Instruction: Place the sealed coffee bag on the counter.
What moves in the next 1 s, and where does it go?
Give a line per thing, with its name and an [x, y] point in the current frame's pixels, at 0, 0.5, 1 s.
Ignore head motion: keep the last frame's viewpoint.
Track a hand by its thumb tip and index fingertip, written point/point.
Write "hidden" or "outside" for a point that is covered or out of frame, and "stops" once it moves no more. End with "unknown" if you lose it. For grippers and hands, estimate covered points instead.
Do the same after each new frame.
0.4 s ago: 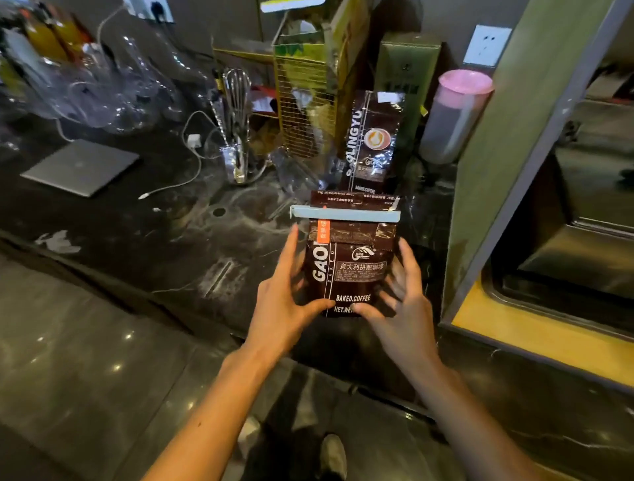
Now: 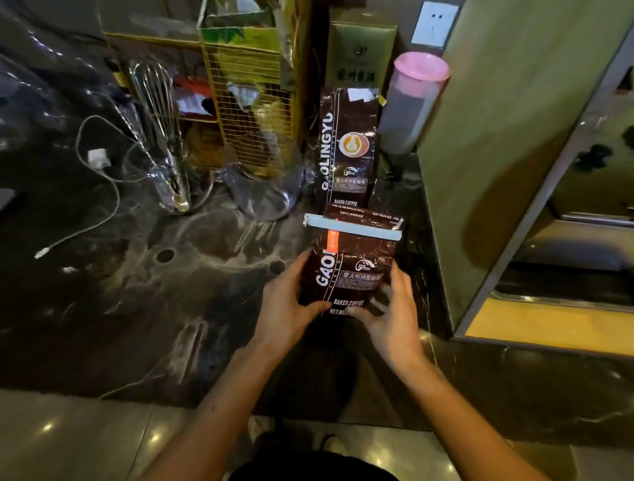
brown coffee bag with blue sealing clip: [350, 264] [341, 226] [341, 220]
left hand: [330, 308]/[314, 246] [329, 257]/[312, 216] [331, 250]/[314, 213]
right hand: [344, 313]/[378, 255] [340, 263]/[367, 212] [343, 249]/[370, 207]

